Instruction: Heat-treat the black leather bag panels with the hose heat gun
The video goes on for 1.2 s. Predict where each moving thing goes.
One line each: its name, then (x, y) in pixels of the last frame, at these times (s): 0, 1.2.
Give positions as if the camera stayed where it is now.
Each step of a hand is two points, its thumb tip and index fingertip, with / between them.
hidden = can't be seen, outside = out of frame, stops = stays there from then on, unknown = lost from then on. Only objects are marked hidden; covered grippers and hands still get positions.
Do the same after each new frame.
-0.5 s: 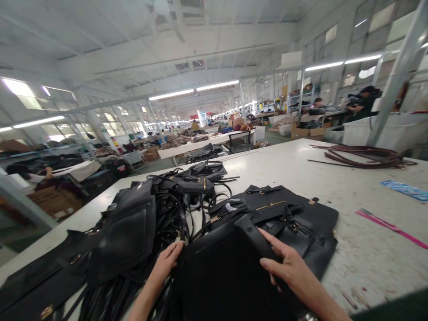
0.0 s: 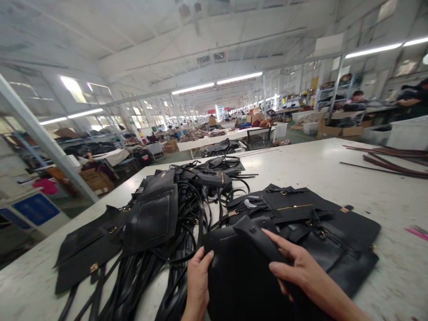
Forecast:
black hose heat gun: (262, 244) (289, 233)
black leather bag with gold zipper: (237, 276) (261, 255)
left hand: (215, 251)/(215, 242) (260, 217)/(260, 225)
right hand: (270, 265)/(262, 231) (300, 245)/(291, 222)

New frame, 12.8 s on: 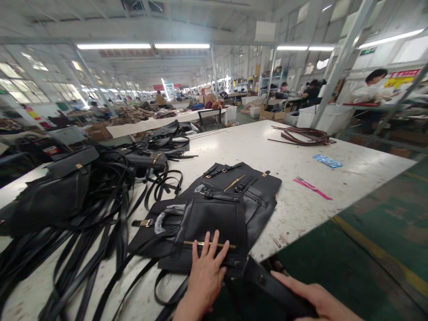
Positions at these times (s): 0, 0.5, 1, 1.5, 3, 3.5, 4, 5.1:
black hose heat gun: (276, 289) (266, 263) (268, 229) (260, 207) (172, 298) (166, 296) (149, 289) hidden
black leather bag with gold zipper: (204, 234) (202, 233) (196, 241) (195, 241) hidden hidden (193, 254) (197, 277)
left hand: (218, 267)/(231, 242) (219, 271)/(223, 239) (227, 257)/(229, 234) (237, 246)/(237, 222) unknown
right hand: outside/(270, 274) (273, 283)/(257, 247) (269, 238)/(262, 215) (258, 209)/(255, 193) (190, 310)/(169, 283) (178, 306)/(161, 275) (144, 304)/(135, 281) unknown

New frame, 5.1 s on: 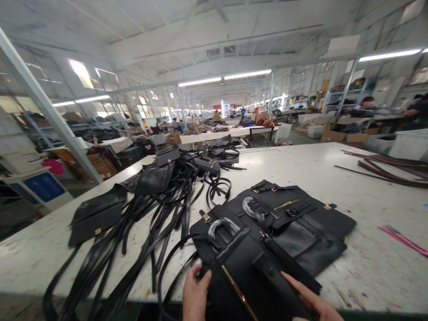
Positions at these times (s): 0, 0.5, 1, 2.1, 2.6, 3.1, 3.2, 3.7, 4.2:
black hose heat gun: hidden hidden (243, 290) (286, 276) (296, 282) (307, 288) (293, 275) (259, 245) (228, 229)
black leather bag with gold zipper: (244, 272) (244, 272) (245, 271) (250, 289) (218, 213) (223, 248) (221, 248) (212, 257) (206, 250)
left hand: (207, 271)/(201, 267) (202, 262)/(206, 258) (211, 270)/(208, 262) (219, 287)/(220, 281) (227, 236)/(233, 232) (254, 298)/(252, 269) (252, 300)/(252, 269) (265, 320)/(257, 278) (226, 256)/(227, 239)

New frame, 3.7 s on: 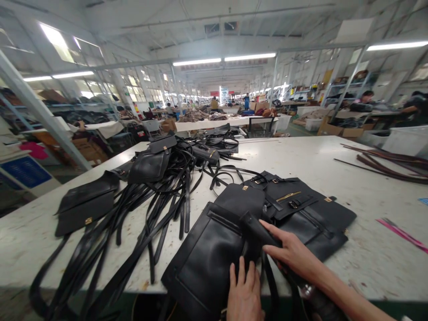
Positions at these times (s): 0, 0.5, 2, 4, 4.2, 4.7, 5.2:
black hose heat gun: (266, 239) (232, 222) (218, 213) (208, 244) (230, 234) (236, 224) (235, 223)
black leather bag with gold zipper: (214, 250) (209, 245) (211, 233) (222, 243) (224, 238) (237, 223) (238, 224)
left hand: (270, 313)/(260, 269) (229, 249)/(230, 232) (205, 209)/(206, 205) unknown
right hand: (269, 250)/(259, 223) (231, 228)/(224, 210) (216, 216)/(209, 201) (212, 274)/(206, 232) (234, 258)/(227, 222) (246, 248)/(235, 215) (244, 250)/(233, 212)

